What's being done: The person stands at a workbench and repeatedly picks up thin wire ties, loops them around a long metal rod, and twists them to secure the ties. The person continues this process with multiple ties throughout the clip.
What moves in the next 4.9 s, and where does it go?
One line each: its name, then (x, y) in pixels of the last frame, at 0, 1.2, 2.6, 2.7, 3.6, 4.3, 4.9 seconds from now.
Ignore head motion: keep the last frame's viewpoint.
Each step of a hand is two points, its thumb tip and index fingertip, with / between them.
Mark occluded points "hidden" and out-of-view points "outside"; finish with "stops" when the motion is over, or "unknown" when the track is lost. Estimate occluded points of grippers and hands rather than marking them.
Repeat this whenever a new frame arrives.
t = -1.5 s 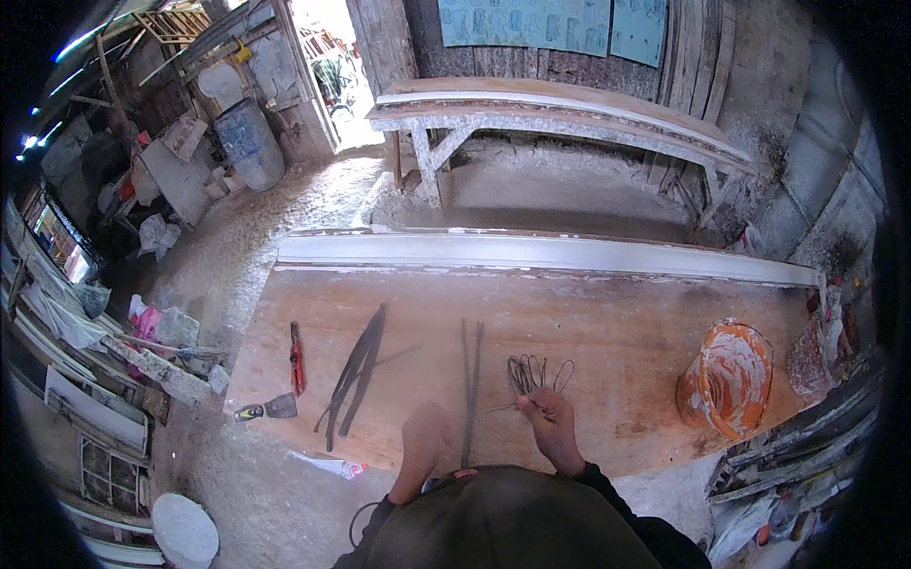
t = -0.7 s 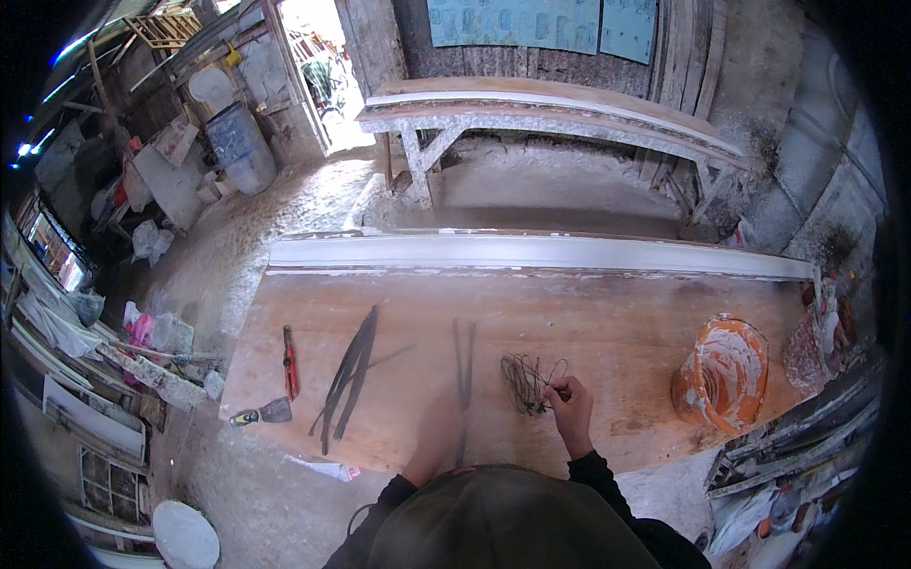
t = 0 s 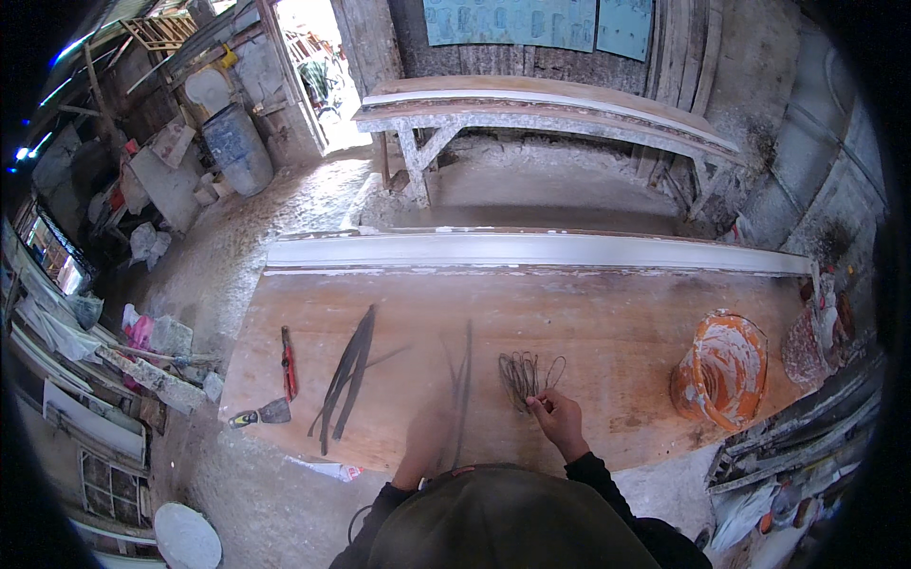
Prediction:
thin black tie strip: (458, 391) (440, 425) (469, 417) (458, 382) (467, 382) (436, 388) (450, 433)
left hand: (458, 416)/(447, 416) (420, 432)/(417, 428) (445, 422)/(439, 421) (450, 421)/(446, 420) (466, 421)/(470, 421) (455, 418)/(451, 421) (464, 429)/(467, 427)
right hand: (530, 405)/(538, 401) (459, 431)/(454, 420) (538, 392)/(532, 382) (509, 405)/(505, 398) (473, 426)/(476, 421) (476, 429)/(475, 424) (478, 439)/(472, 434)

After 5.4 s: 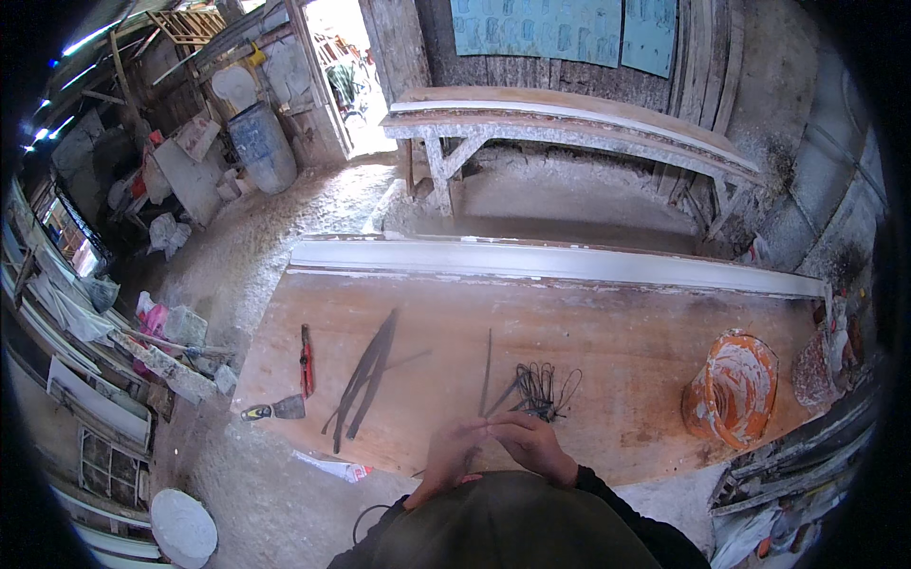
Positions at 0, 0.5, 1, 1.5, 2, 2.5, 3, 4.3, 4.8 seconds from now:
thin black tie strip: (475, 434) (485, 435) (481, 437) (486, 441) (487, 439) (486, 436) (488, 438) (497, 425) (490, 428)
left hand: (484, 431)/(483, 423) (484, 439)/(482, 432) (483, 438)/(457, 412) (484, 443)/(470, 422) (485, 438)/(480, 428) (482, 434)/(483, 425) (493, 440)/(492, 431) (482, 439)/(482, 431) (469, 431)/(470, 429)
right hand: (496, 436)/(493, 431) (493, 438)/(491, 430) (491, 434)/(490, 425) (495, 441)/(497, 433) (496, 438)/(495, 436) (500, 433)/(491, 432) (501, 436)/(505, 432) (511, 419)/(507, 417) (514, 424)/(513, 418)

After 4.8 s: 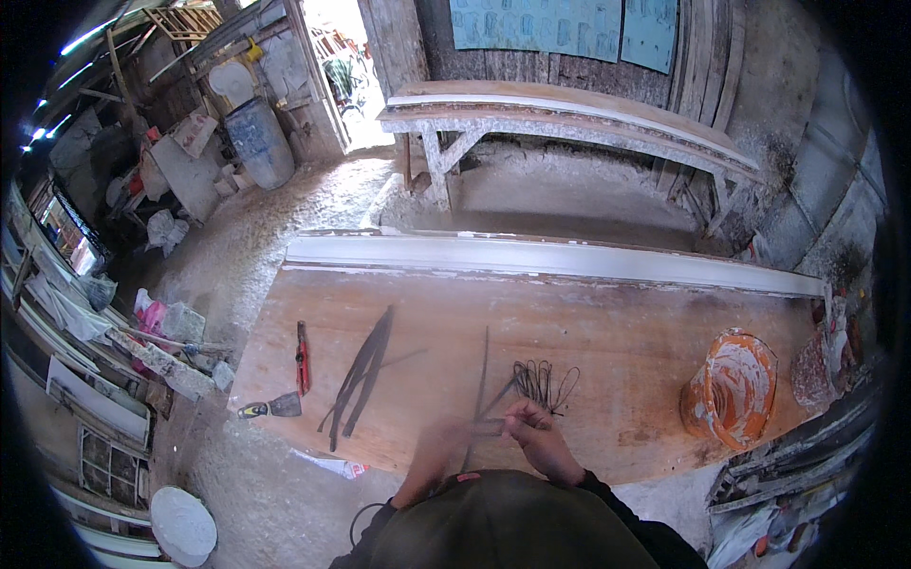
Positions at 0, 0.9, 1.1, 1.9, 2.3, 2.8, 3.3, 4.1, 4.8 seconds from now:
thin black tie strip: (487, 427) (504, 436) (497, 421) (512, 444) (484, 433) (490, 425) (493, 420) (513, 441) (483, 431)
left hand: (465, 430)/(467, 427) (483, 460)/(481, 455) (459, 434)/(454, 431) (498, 471)/(496, 463) (449, 418)/(444, 419) (476, 433)/(474, 432) (464, 432)/(461, 429) (500, 474)/(502, 469) (467, 429)/(467, 423)
right hand: (510, 424)/(509, 417) (520, 418)/(521, 405) (519, 421)/(520, 415) (522, 417)/(521, 411) (507, 437)/(504, 434) (506, 437)/(509, 434) (514, 424)/(515, 418) (518, 414)/(518, 408) (504, 436)/(501, 436)

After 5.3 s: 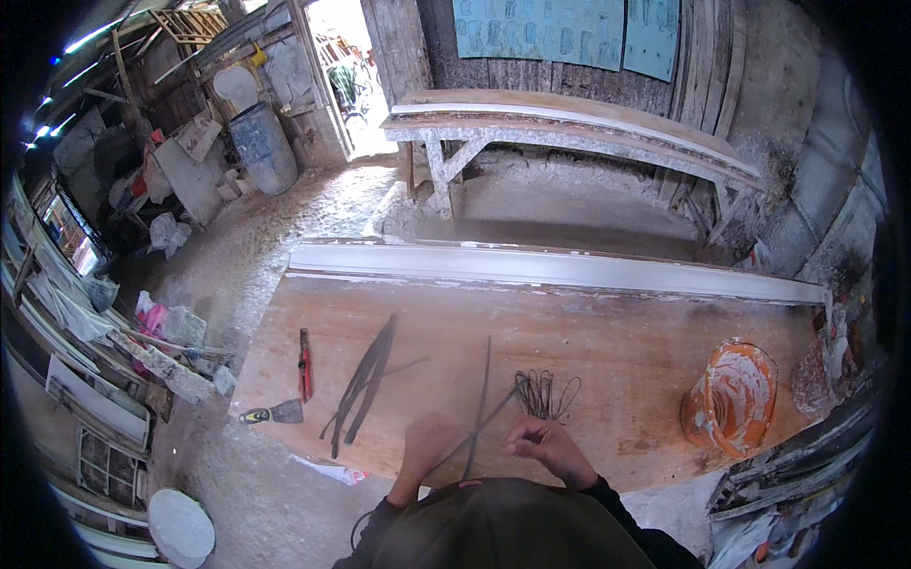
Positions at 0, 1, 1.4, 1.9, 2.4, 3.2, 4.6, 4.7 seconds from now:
thin black tie strip: (487, 445) (492, 437) (491, 437) (512, 431) (498, 432) (512, 434) (542, 404) hidden
left hand: (458, 430)/(454, 430) (469, 439)/(464, 436) (472, 431)/(473, 428) (497, 452)/(493, 449) (476, 432)/(476, 429) (490, 454)/(490, 452) (459, 454)/(453, 448) (461, 464)/(456, 458)
right hand: (508, 449)/(507, 449) (516, 443)/(517, 436) (506, 452)/(503, 443) (530, 416)/(530, 410) (519, 452)/(518, 447) (525, 422)/(527, 418) (542, 423)/(549, 408) (514, 436)/(518, 413)

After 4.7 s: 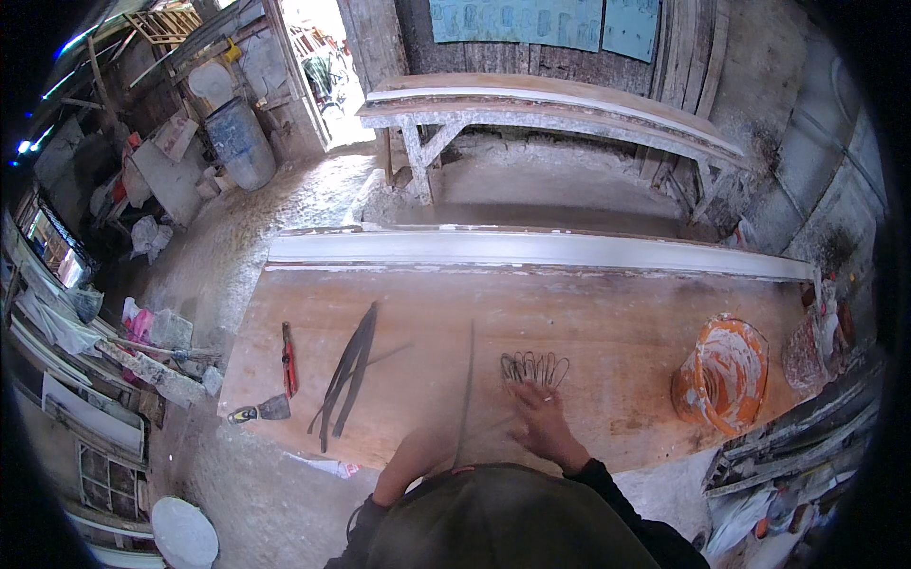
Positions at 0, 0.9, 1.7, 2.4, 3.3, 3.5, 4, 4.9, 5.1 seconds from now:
thin black tie strip: (458, 424) (489, 404) (488, 375) (480, 379) (450, 385) (451, 388) (481, 385) (483, 415) (491, 403)
left hand: (454, 448)/(449, 442) (431, 419)/(428, 415) (479, 414)/(483, 417) (478, 415)/(486, 419) (469, 410)/(470, 411) (473, 415)/(470, 416) (479, 417)/(468, 401) (478, 426)/(460, 399) (478, 423)/(450, 394)
right hand: (507, 419)/(509, 395) (574, 390)/(565, 387) (489, 417)/(489, 416) (487, 419)/(493, 418) (487, 424)/(486, 420) (491, 415)/(489, 414) (490, 432)/(487, 425) (493, 415)/(493, 417) (490, 422)/(487, 417)

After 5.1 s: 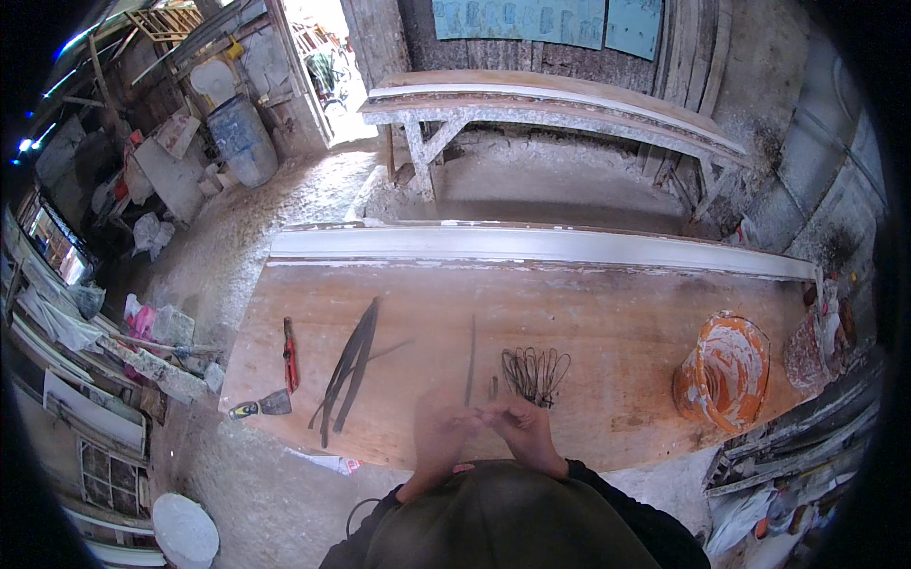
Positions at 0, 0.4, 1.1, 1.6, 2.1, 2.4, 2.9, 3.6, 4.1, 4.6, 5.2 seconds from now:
thin black tie strip: (487, 400) (492, 400) (482, 410) (479, 416) (481, 418) (479, 422) (469, 419) (482, 414) (480, 400) (481, 419) (473, 413)
left hand: (474, 421)/(446, 392) (479, 425)/(475, 408) (478, 420)/(475, 415) (473, 417)/(472, 414) (482, 425)/(480, 415) (482, 429)/(479, 421) (454, 409)/(452, 406) (461, 419)/(462, 418) (449, 411)/(449, 412) (469, 422)/(469, 424) (443, 408)/(435, 410)
right hand: (487, 420)/(484, 414) (487, 419)/(486, 414) (485, 416)/(486, 414) (489, 416)/(483, 413) (489, 422)/(484, 418) (485, 428)/(481, 419) (477, 428)/(487, 422) (505, 402)/(501, 390) (512, 405)/(508, 392) (500, 424)/(500, 420) (504, 424)/(503, 414)

